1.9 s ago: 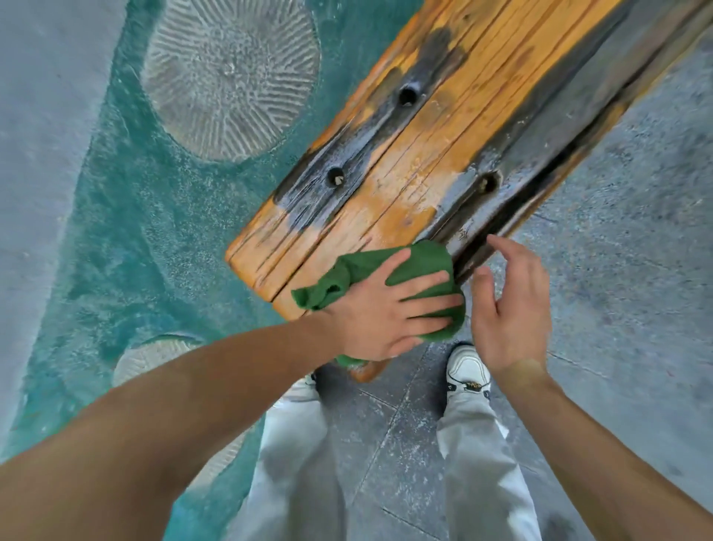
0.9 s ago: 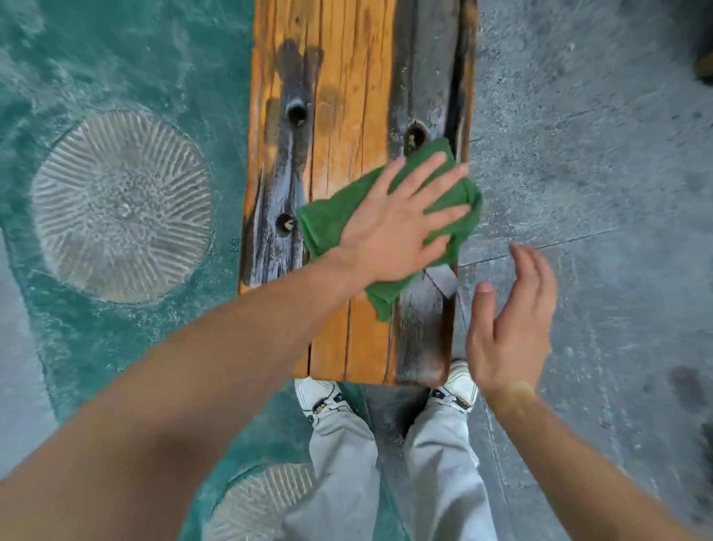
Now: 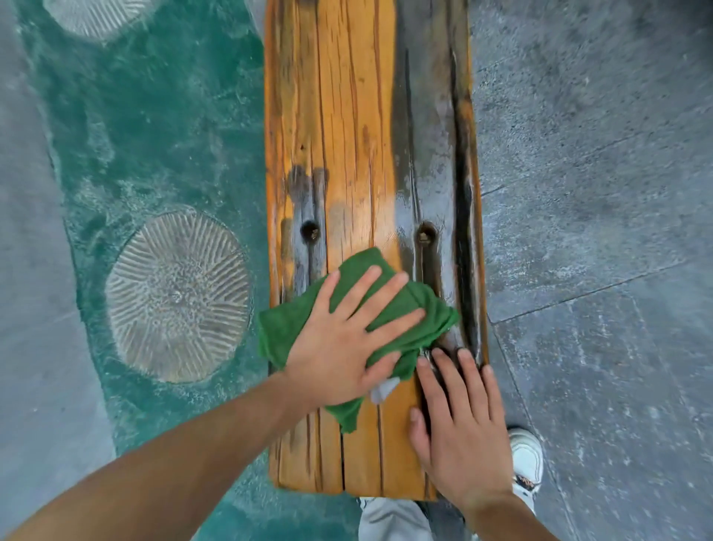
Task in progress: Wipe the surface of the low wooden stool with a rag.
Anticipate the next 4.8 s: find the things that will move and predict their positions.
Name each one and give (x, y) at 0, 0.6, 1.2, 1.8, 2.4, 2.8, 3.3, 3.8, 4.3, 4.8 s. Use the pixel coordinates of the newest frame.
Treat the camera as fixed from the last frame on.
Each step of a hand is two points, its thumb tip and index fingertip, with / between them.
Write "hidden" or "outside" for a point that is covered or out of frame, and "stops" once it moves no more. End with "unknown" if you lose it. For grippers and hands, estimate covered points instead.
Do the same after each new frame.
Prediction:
green rag: (354, 326) (407, 236) (391, 262) (300, 78) (331, 14) (317, 27) (308, 19) (337, 87) (346, 177) outside
left hand: (396, 350)/(416, 307) (450, 263)/(476, 227) (431, 290)/(458, 251) (321, 59)/(307, 25) outside (345, 6)/outside (350, 5)/outside (373, 105)/(391, 63) (373, 211)/(406, 179) outside
right hand: (422, 402)/(431, 358) (419, 398)/(427, 354) (425, 381)/(437, 344) (401, 173)/(436, 142) (407, 180)/(443, 143) (411, 178)/(447, 142) (412, 180)/(450, 143) (403, 161)/(462, 121) (407, 158)/(462, 128) (396, 181)/(437, 155)

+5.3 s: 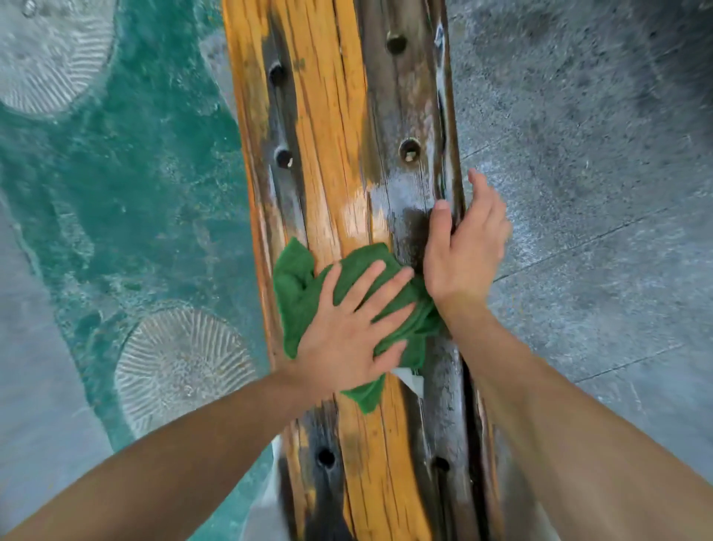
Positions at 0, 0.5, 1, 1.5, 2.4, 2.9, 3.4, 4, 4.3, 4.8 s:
green rag: (354, 316) (299, 262) (278, 56) outside (353, 289) (373, 62) (402, 475) (303, 3) (273, 163) (172, 226)
left hand: (399, 314)/(404, 272) (333, 261)/(320, 220) (325, 87)/(315, 42) outside (400, 312)/(403, 277) (427, 59)/(415, 12) (418, 497)/(456, 465) outside (283, 139)/(258, 103) (163, 245)/(160, 204)
right hand: (442, 205)/(469, 178) (413, 197)/(449, 160) (413, 194)/(450, 158) (409, 198)/(447, 160) (432, 185)/(477, 154) (500, 159)/(484, 151) (428, 190)/(443, 159) (470, 156)/(476, 124) (433, 166)/(443, 138) (288, 23)/outside

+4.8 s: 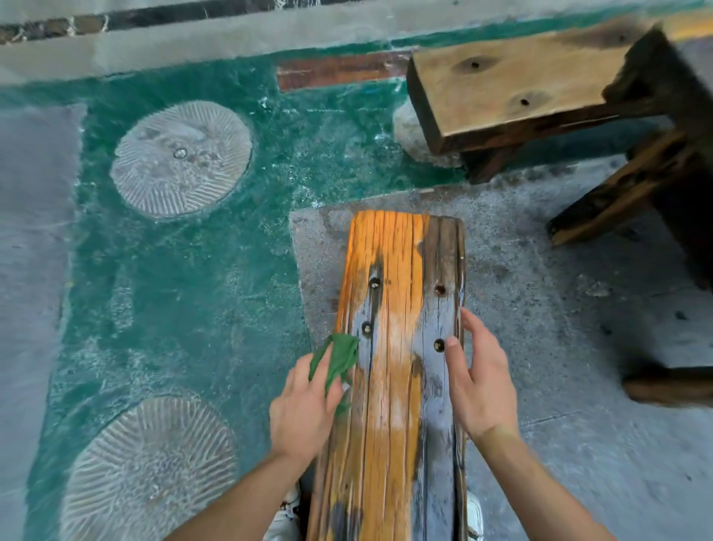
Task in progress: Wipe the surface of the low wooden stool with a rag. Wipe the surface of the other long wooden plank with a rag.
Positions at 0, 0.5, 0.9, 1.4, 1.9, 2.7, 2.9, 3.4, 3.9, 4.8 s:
green rag: (335, 363) (276, 159) outside outside outside outside outside (453, 63) (476, 120) (452, 60)
left hand: (334, 373)/(327, 347) (251, 139)/(273, 91) outside outside outside outside outside (448, 75)/(465, 73) (468, 128)/(487, 133) (448, 67)/(467, 72)
right hand: (454, 334)/(463, 305) outside outside outside outside outside (535, 29)/(554, 38) (486, 102)/(494, 115) (533, 111)/(538, 118) (518, 112)/(524, 122)

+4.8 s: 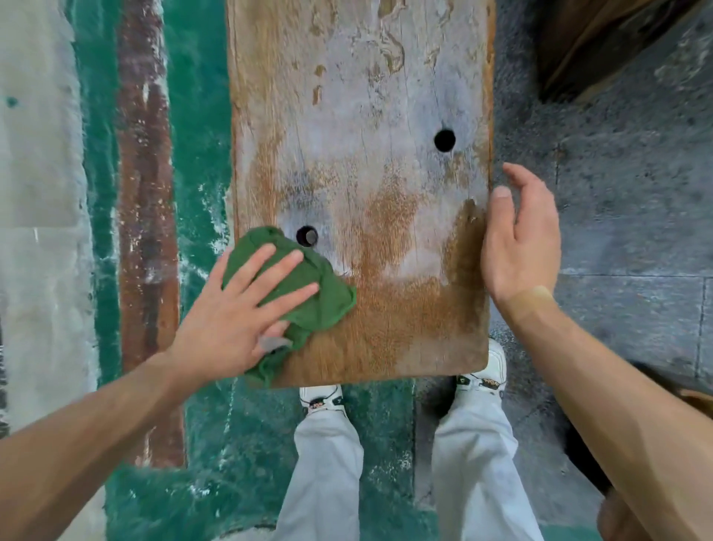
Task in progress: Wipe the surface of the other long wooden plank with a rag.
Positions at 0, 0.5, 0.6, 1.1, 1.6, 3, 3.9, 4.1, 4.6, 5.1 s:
green rag: (284, 296) (305, 300) (300, 286) (352, 164) (454, 3) (365, 378) (316, 144) (318, 153) outside outside
left hand: (298, 307)/(320, 265) (336, 323)/(333, 274) (332, 265)/(334, 219) (378, 199)/(404, 144) (454, 67)/(474, 9) (372, 369)/(404, 353) (363, 192)/(331, 119) (358, 194)/(331, 127) outside outside
right hand: (504, 193)/(507, 169) (432, 193)/(456, 148) (429, 194)/(451, 148) (428, 200)/(450, 151) (428, 197)/(454, 142) (445, 183)/(493, 135) outside outside outside outside

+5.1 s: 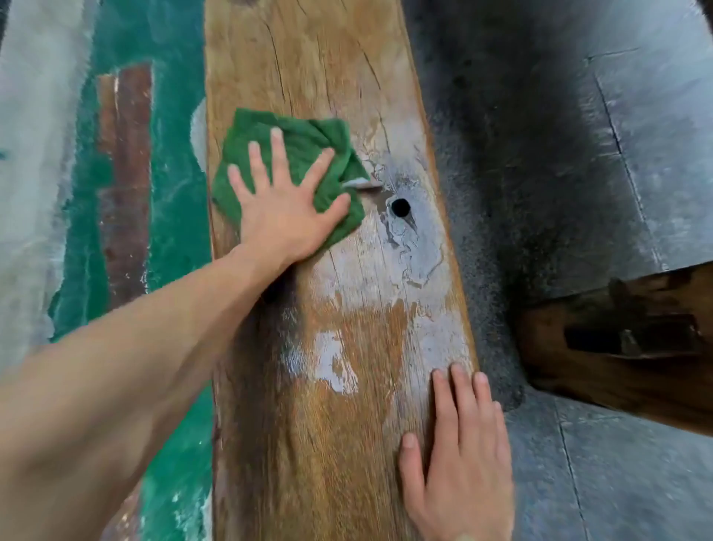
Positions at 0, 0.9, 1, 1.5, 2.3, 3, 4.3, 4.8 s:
green rag: (290, 178) (379, 382) (354, 375) (401, 431) (287, 331) (332, 222) (352, 236) (394, 212)
left hand: (351, 196)/(331, 150) (389, 458)/(417, 394) (363, 433)/(394, 373) (446, 517)/(444, 441) (326, 345)/(318, 287) (349, 266)/(367, 215) (348, 280)/(376, 232) (442, 257)/(440, 203)
right hand: (414, 433)/(447, 374) (415, 435)/(465, 376) (413, 435)/(466, 375) (454, 438)/(494, 368) (418, 332)/(446, 286) (394, 255)/(430, 211) (393, 251)/(427, 221) (495, 178)/(472, 175)

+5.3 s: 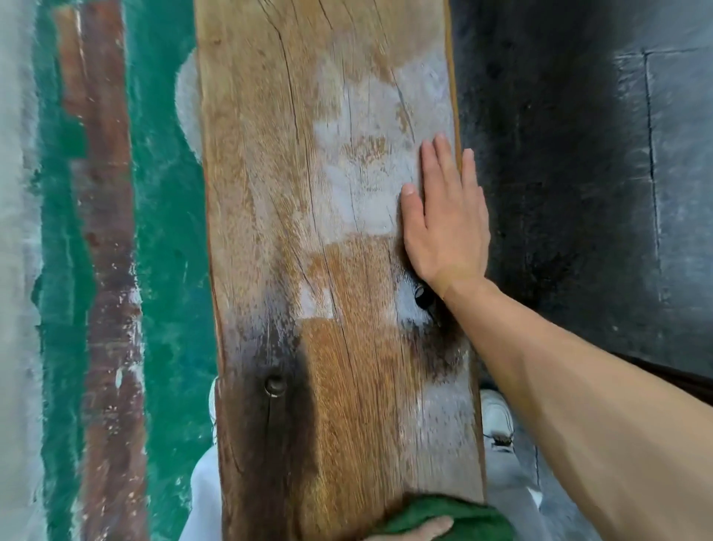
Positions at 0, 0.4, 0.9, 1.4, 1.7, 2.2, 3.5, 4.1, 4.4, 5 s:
green rag: (448, 522) (289, 122) (261, 112) (269, 119) outside outside (382, 126) outside outside outside
left hand: (412, 511)/(462, 484) (335, 171)/(320, 112) (319, 129)/(288, 73) (305, 150)/(308, 83) outside outside (428, 168)/(427, 101) outside outside outside
right hand: (416, 186)/(429, 144) (425, 127)/(433, 99) (407, 96)/(437, 55) (405, 101)/(432, 59) (405, 104)/(433, 59) (390, 96)/(444, 37) outside outside outside outside

